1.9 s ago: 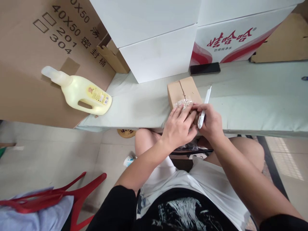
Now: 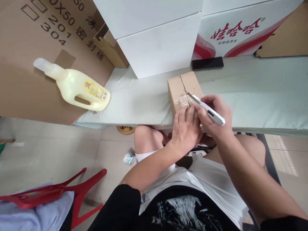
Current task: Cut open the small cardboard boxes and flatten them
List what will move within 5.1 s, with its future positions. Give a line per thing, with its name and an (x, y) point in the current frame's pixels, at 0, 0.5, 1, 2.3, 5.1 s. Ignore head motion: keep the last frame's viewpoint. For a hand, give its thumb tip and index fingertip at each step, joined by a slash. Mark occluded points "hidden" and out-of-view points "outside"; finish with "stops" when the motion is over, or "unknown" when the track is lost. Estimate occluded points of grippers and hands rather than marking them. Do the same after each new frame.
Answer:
white utility knife: (207, 109) (204, 111) (204, 111) (259, 109) hidden
small brown taped cardboard box: (186, 97) (186, 97) (186, 97) (188, 99) (192, 121)
left hand: (199, 125)/(198, 108) (203, 128)/(200, 111) (202, 128)/(200, 111) (199, 127)/(200, 114) (151, 113)/(152, 112)
right hand: (199, 109)/(200, 103) (197, 111)/(198, 106) (197, 112)/(198, 107) (242, 104)/(242, 101) (215, 121)/(212, 121)

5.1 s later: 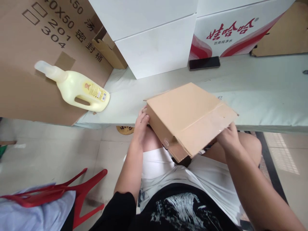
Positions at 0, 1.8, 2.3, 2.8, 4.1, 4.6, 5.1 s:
small brown taped cardboard box: (189, 120) (200, 157) (195, 158) (193, 131) (200, 119) (240, 109) outside
left hand: (149, 113)/(150, 111) (156, 126)/(163, 122) (157, 127)/(163, 118) (159, 121)/(152, 117) (164, 124)/(159, 117) (163, 115)/(163, 114) (165, 117)/(166, 114)
right hand: (211, 119)/(208, 119) (223, 117)/(209, 118) (221, 125)/(214, 111) (227, 124)/(208, 126) (227, 126)/(225, 125) (252, 135)/(256, 138) (291, 103)/(300, 100)

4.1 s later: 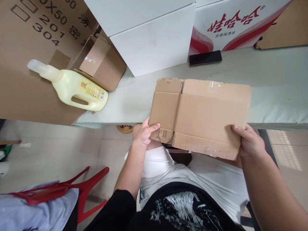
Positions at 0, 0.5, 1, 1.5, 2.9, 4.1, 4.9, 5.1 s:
small brown taped cardboard box: (200, 117) (243, 105) outside outside (283, 20) stops
narrow brown taped cardboard box: (102, 63) (102, 63) (102, 63) (102, 63) (102, 63) (102, 63) (112, 70) (117, 78)
left hand: (162, 124)/(158, 116) (161, 114)/(162, 113) (164, 116)/(165, 113) (163, 116)/(164, 112) (162, 116)/(163, 113) (123, 94)/(122, 86) (101, 64)/(105, 62) (108, 70)/(112, 73)
right hand: (228, 124)/(226, 124) (255, 134)/(259, 137) (298, 99)/outside outside (301, 33)/(293, 34) (166, 112)/(164, 106) stops

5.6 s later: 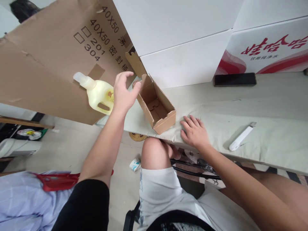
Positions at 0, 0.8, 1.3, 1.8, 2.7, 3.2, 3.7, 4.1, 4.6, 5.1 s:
narrow brown taped cardboard box: (156, 105) (183, 113) (201, 127) (208, 130) (207, 130) (207, 129) (211, 130) (208, 134) (208, 132) (214, 133)
left hand: (141, 84)/(135, 76) (164, 100)/(162, 90) (178, 125)/(177, 117) (181, 123)/(176, 103) (205, 146)/(201, 119) (205, 149)/(213, 117) (190, 125)/(191, 110) (182, 125)/(197, 133) (183, 126)/(181, 128) (212, 135)/(213, 118)
right hand: (182, 130)/(181, 123) (208, 144)/(205, 127) (238, 149)/(221, 128) (231, 143)/(256, 122) (233, 140)/(227, 130) (232, 140)/(225, 130) (261, 151)/(257, 130) (235, 156)/(231, 137) (228, 147)/(223, 136) (246, 140)/(247, 129)

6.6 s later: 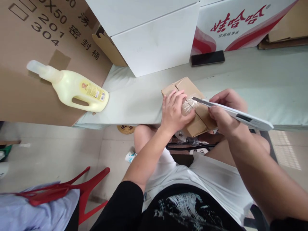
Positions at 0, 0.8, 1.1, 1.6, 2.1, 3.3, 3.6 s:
white utility knife: hidden (217, 112) (219, 114) (220, 113) (224, 113) (233, 116) (253, 105)
left hand: (193, 110)/(188, 99) (193, 109)/(187, 99) (189, 106)/(187, 98) (186, 104)/(186, 98) (185, 104)/(186, 98) (185, 106)/(182, 96) (182, 106)/(184, 99)

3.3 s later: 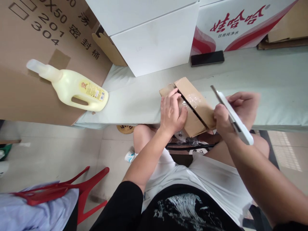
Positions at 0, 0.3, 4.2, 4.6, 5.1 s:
white utility knife: (232, 116) (253, 105) (232, 104) stops
narrow brown taped cardboard box: (190, 107) (191, 108) hidden hidden (197, 139)
right hand: (218, 107)/(232, 101) (237, 95)/(243, 95) unknown

